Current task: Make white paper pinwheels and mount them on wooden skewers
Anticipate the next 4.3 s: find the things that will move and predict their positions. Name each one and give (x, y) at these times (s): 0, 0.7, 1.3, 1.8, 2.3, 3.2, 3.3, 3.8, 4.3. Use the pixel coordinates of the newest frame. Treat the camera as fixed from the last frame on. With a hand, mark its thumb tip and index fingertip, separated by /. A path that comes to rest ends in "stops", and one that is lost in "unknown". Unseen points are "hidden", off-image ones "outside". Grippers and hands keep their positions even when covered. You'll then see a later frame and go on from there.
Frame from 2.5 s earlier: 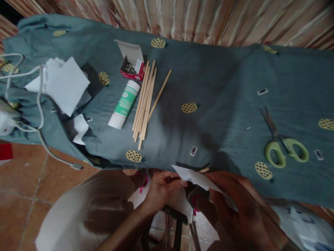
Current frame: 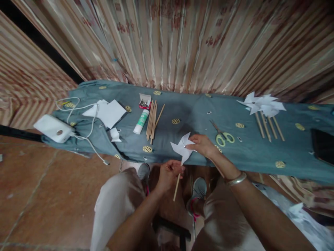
white paper pinwheel on a wooden skewer: (184, 148) (184, 150) (183, 151) (183, 150) (182, 150) (182, 152) (182, 151) (192, 132) (207, 124)
left hand: (187, 167)/(181, 166) (190, 173)/(188, 174) (188, 172)/(185, 176) (188, 171)/(186, 174) (188, 172)/(186, 173) (186, 180)/(186, 180) (186, 180)/(186, 179) (196, 162)/(195, 161) (206, 151)/(205, 151)
right hand: (186, 147)/(187, 143) (184, 149)/(186, 146) (182, 149)/(185, 146) (183, 149)/(186, 147) (182, 148)/(185, 146) (183, 149)/(185, 147) (182, 149)/(186, 147) (216, 129)/(207, 133) (233, 125)/(226, 126)

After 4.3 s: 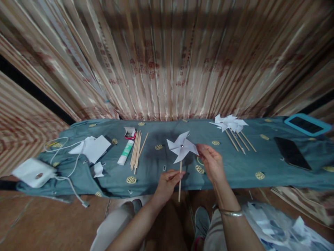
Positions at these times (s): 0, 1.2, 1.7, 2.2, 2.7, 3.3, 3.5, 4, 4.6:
white paper pinwheel on a wooden skewer: (182, 148) (181, 143) (185, 145) (179, 142) (180, 141) (186, 146) (185, 145) (181, 142) (179, 141)
left hand: (184, 174)/(186, 173) (184, 168)/(186, 166) (185, 169)/(186, 168) (180, 165)/(182, 164) (180, 165)/(182, 164) (185, 170)/(187, 170) (184, 169)/(186, 169) (181, 166)/(183, 165) (181, 165)/(182, 164)
right hand: (200, 146)/(197, 147) (198, 147)/(197, 155) (199, 146)/(198, 149) (190, 150)/(188, 154) (181, 155)/(180, 159) (201, 144)/(199, 145) (200, 145)/(199, 146) (192, 148)/(191, 151) (187, 150)/(186, 154)

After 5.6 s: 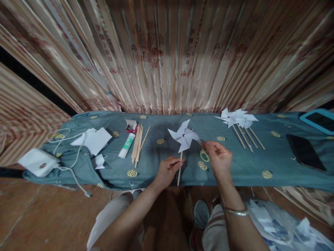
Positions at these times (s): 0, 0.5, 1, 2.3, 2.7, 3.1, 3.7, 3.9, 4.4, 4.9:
right hand: (205, 142)/(203, 145) (206, 140)/(208, 136) (199, 143)/(201, 136) (187, 150)/(187, 157) (185, 151)/(184, 158) (185, 151)/(184, 154) (185, 151)/(185, 159) (197, 147)/(196, 156) (202, 143)/(200, 143) (197, 146)/(196, 147)

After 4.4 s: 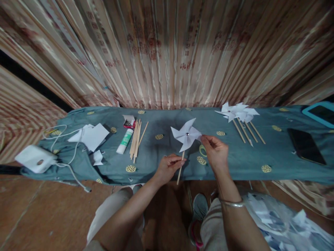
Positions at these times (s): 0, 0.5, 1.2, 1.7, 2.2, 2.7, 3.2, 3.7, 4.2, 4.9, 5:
right hand: (201, 137)/(199, 138) (195, 141)/(194, 142) (188, 145)/(187, 150) (184, 146)/(184, 152) (207, 136)/(203, 142) (204, 136)/(203, 137) (201, 138)/(199, 139) (192, 143)/(191, 145) (185, 147)/(185, 151) (190, 144)/(190, 151) (199, 141)/(197, 149)

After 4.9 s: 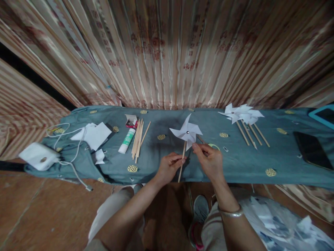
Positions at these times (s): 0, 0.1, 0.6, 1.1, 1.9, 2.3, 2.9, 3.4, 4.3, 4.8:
white paper pinwheel on a wooden skewer: (187, 134) (188, 134) (193, 138) (191, 137) (188, 134) (187, 135) (189, 135) (191, 134) (227, 109) (228, 111)
right hand: (193, 145)/(193, 153) (203, 142)/(200, 150) (210, 137)/(208, 137) (206, 139)/(206, 140) (198, 143)/(198, 145) (193, 146)/(194, 150) (189, 147)/(190, 155) (186, 152)/(187, 156) (228, 124)/(231, 128) (230, 119)/(235, 122)

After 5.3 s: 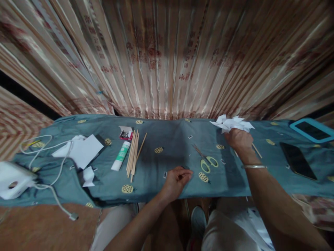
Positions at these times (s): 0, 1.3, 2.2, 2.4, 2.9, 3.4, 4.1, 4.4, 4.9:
square sheet of white paper: (87, 151) (87, 151) (108, 152) (175, 175) (178, 178) (175, 175) stops
left hand: (193, 176)/(194, 175) outside (107, 160)/(111, 159) (168, 195)/(171, 193) (174, 191)/(177, 189) (170, 198)/(178, 186) stops
right hand: (222, 131)/(226, 136) (175, 162)/(173, 160) (175, 162)/(172, 160) (179, 165)/(176, 162) (186, 196)/(183, 183) (180, 177)/(179, 178) (180, 175)/(179, 177) (180, 175)/(179, 176) (180, 174)/(179, 173)

